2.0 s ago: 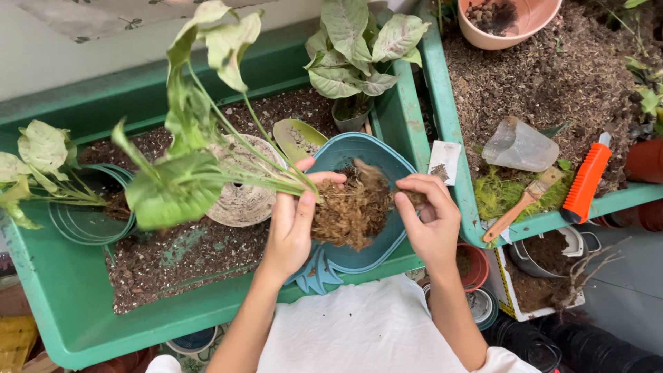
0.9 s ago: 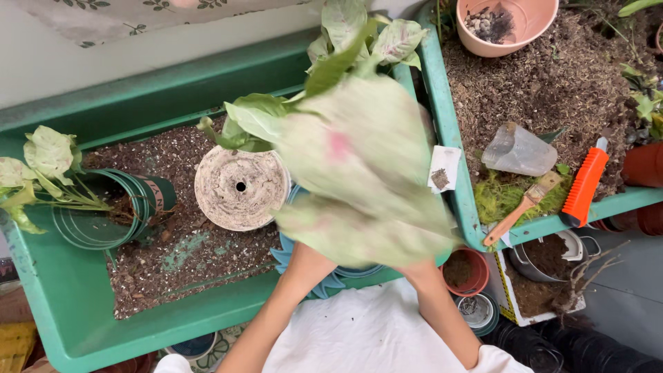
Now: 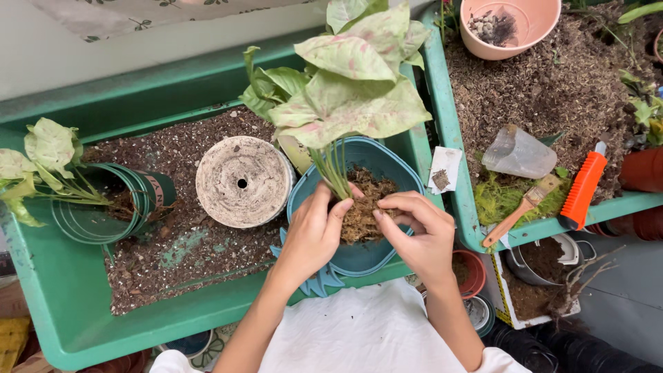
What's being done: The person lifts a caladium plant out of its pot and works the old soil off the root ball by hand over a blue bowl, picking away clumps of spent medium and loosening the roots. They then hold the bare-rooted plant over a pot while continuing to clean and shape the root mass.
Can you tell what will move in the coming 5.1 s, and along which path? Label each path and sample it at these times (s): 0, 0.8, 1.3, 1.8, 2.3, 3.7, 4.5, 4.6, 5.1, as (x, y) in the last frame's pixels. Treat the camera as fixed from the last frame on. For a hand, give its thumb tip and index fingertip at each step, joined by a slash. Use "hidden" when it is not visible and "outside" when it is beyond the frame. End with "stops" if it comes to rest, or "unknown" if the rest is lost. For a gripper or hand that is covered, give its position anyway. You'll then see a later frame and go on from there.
leafy caladium plant with root ball: (334, 166) (301, 155) (322, 157) (287, 144) (343, 152) (317, 157) (277, 174) (273, 185) (273, 191)
left hand: (347, 200)/(349, 190) (308, 178)/(323, 164) (327, 185)/(342, 176) (296, 172)/(312, 161) (342, 203)/(344, 184) (335, 198)/(340, 187) (344, 190)/(336, 174) (355, 199)/(347, 177) (349, 194)/(346, 181)
right hand: (378, 214)/(383, 200) (403, 213)/(401, 196) (381, 219)/(378, 207) (393, 230)/(388, 210) (420, 203)/(411, 205) (457, 198)/(449, 205) (379, 216)/(384, 201) (387, 208)/(391, 195) (367, 220)/(374, 203)

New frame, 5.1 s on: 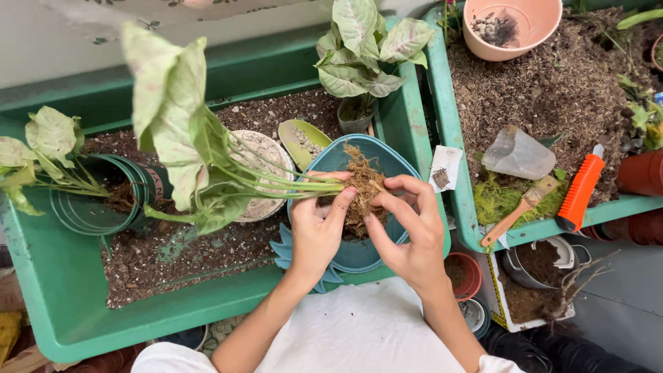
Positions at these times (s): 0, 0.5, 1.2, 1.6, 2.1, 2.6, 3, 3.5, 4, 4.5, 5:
leafy caladium plant with root ball: (275, 184) (317, 226) (291, 197) (317, 190) (310, 182) (276, 188) (260, 170) (255, 173) (250, 200) stops
left hand: (350, 190)/(348, 177) (364, 207)/(356, 187) (353, 206)/(354, 193) (356, 206)/(351, 197) (358, 197)/(350, 182) (348, 181)/(337, 175) (320, 169)/(318, 163) (316, 176)/(315, 165) (336, 211)/(333, 194) (338, 204)/(334, 188) (342, 202)/(337, 184)
right hand: (367, 216)/(376, 199) (370, 213)/(387, 181) (365, 212)/(377, 181) (365, 217)/(372, 197) (361, 213)/(379, 172) (355, 208)/(378, 187) (390, 212)/(397, 199) (434, 205)/(426, 187) (389, 218)/(389, 174) (391, 222)/(396, 176) (360, 235)/(390, 168)

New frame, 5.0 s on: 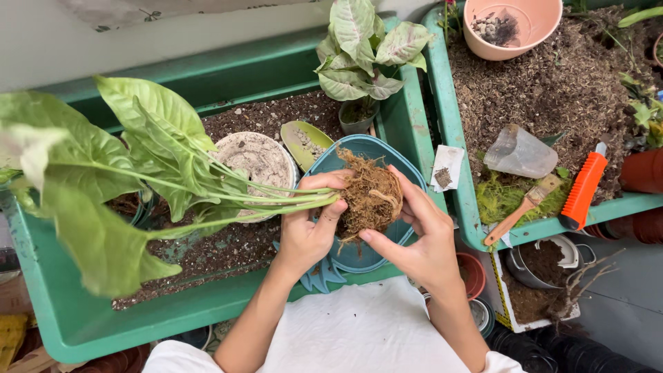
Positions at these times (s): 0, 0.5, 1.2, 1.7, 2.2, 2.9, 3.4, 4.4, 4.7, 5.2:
leafy caladium plant with root ball: (254, 199) (260, 191) (332, 177) (297, 161) (297, 160) (327, 154) (312, 148) (317, 138) (285, 140) (273, 158)
left hand: (345, 202)/(339, 184) (340, 217)/(341, 188) (338, 217)/(363, 187) (341, 230)/(336, 176) (356, 245)/(353, 178) (354, 247)/(365, 210) (345, 234)/(336, 209) (338, 208)/(348, 181) (333, 211)/(334, 188) (348, 223)/(337, 184)
right hand: (363, 234)/(392, 168) (381, 238)/(405, 181) (372, 239)/(391, 234) (398, 248)/(409, 208) (401, 237)/(407, 221) (393, 261)/(409, 255) (401, 250)/(415, 253) (391, 255)/(412, 254) (391, 254)/(411, 253) (410, 249)/(408, 230)

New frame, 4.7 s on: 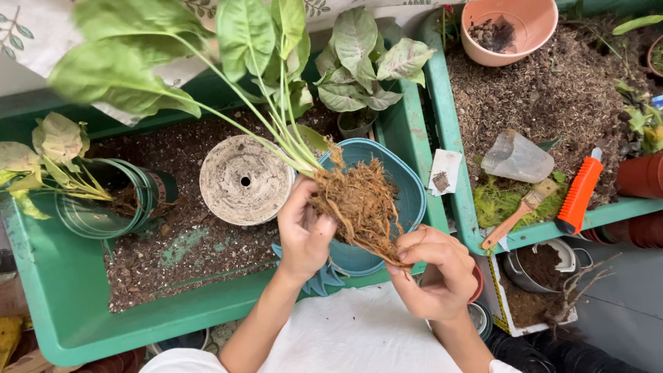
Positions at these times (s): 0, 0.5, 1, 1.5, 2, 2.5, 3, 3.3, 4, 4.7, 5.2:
leafy caladium plant with root ball: (285, 143) (272, 161) (259, 213) (269, 221) (310, 242) (288, 214) (265, 206) (265, 200) (240, 160) (276, 187) (258, 179)
left hand: (332, 214)/(333, 190) (347, 225)/(336, 187) (367, 219)/(348, 195) (373, 222)/(348, 202) (349, 217)/(365, 180) (346, 224)/(352, 178) (345, 199)/(340, 184) (343, 203)/(332, 185) (304, 195)/(307, 176) (348, 208)/(352, 203) (334, 205)/(338, 198)
right hand: (390, 257)/(409, 255) (408, 252)/(406, 232) (380, 225)/(395, 199) (377, 235)/(397, 211) (393, 223)/(388, 195) (400, 210)/(421, 192) (411, 210)/(430, 193) (421, 211)/(431, 192) (460, 195)/(447, 165) (403, 213)/(404, 197) (460, 193)/(460, 180)

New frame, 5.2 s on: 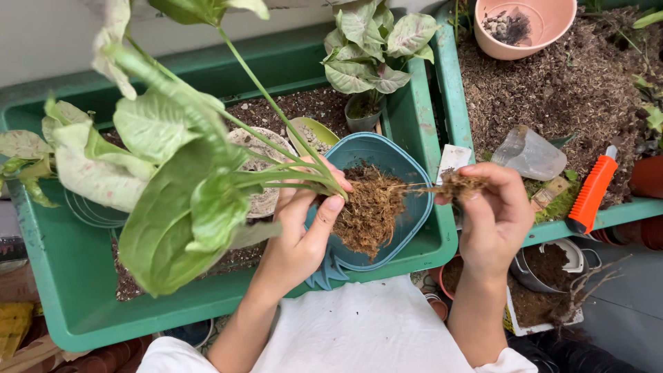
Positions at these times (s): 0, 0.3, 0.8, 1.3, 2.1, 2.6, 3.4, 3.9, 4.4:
leafy caladium plant with root ball: (264, 171) (237, 168) (288, 199) (288, 199) (293, 183) (268, 210) (312, 276) (308, 250) (299, 236)
clump of brown fibrous potting medium: (461, 186) (505, 183) hidden hidden hidden hidden hidden hidden hidden
left hand: (340, 199)/(344, 192) (314, 184)/(319, 178) (356, 210)/(365, 205) (361, 212)/(359, 191) (354, 205)/(355, 195) (366, 209)/(371, 201) (376, 245)/(385, 229) (377, 213)/(357, 189) (378, 206)/(368, 188)
right hand: (468, 190)/(469, 176) (502, 184)/(504, 166) (376, 226)/(376, 187) (400, 218)/(401, 195) (409, 234)/(416, 225) (388, 225)/(399, 187) (397, 224)/(407, 202) (387, 210)/(405, 191) (394, 193)/(412, 183)

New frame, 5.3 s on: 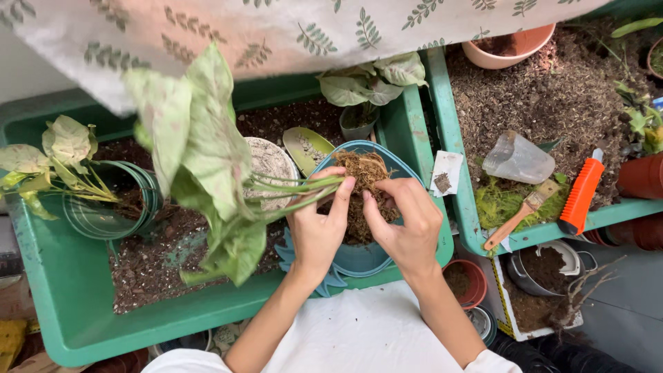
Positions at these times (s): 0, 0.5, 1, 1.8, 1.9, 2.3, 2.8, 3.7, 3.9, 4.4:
leafy caladium plant with root ball: (275, 192) (247, 182) (262, 178) (268, 168) (274, 165) (279, 161) (263, 156) (298, 155) (302, 161) (303, 155)
left hand: (351, 183)/(343, 171) (319, 166)/(314, 159) (334, 172)/(332, 166) (342, 171)/(340, 166) (343, 170)/(339, 165) (343, 171)/(341, 172) (316, 157)/(316, 159) (338, 201)/(339, 188) (311, 202)/(326, 188) (356, 197)/(356, 184)
right hand: (368, 193)/(379, 187) (379, 196)/(388, 191) (360, 199)/(371, 187) (361, 199)/(368, 189) (363, 205)/(369, 194) (377, 213)/(385, 204) (399, 219)/(410, 218) (373, 215)/(367, 168) (373, 216)/(370, 178) (378, 218)/(388, 191)

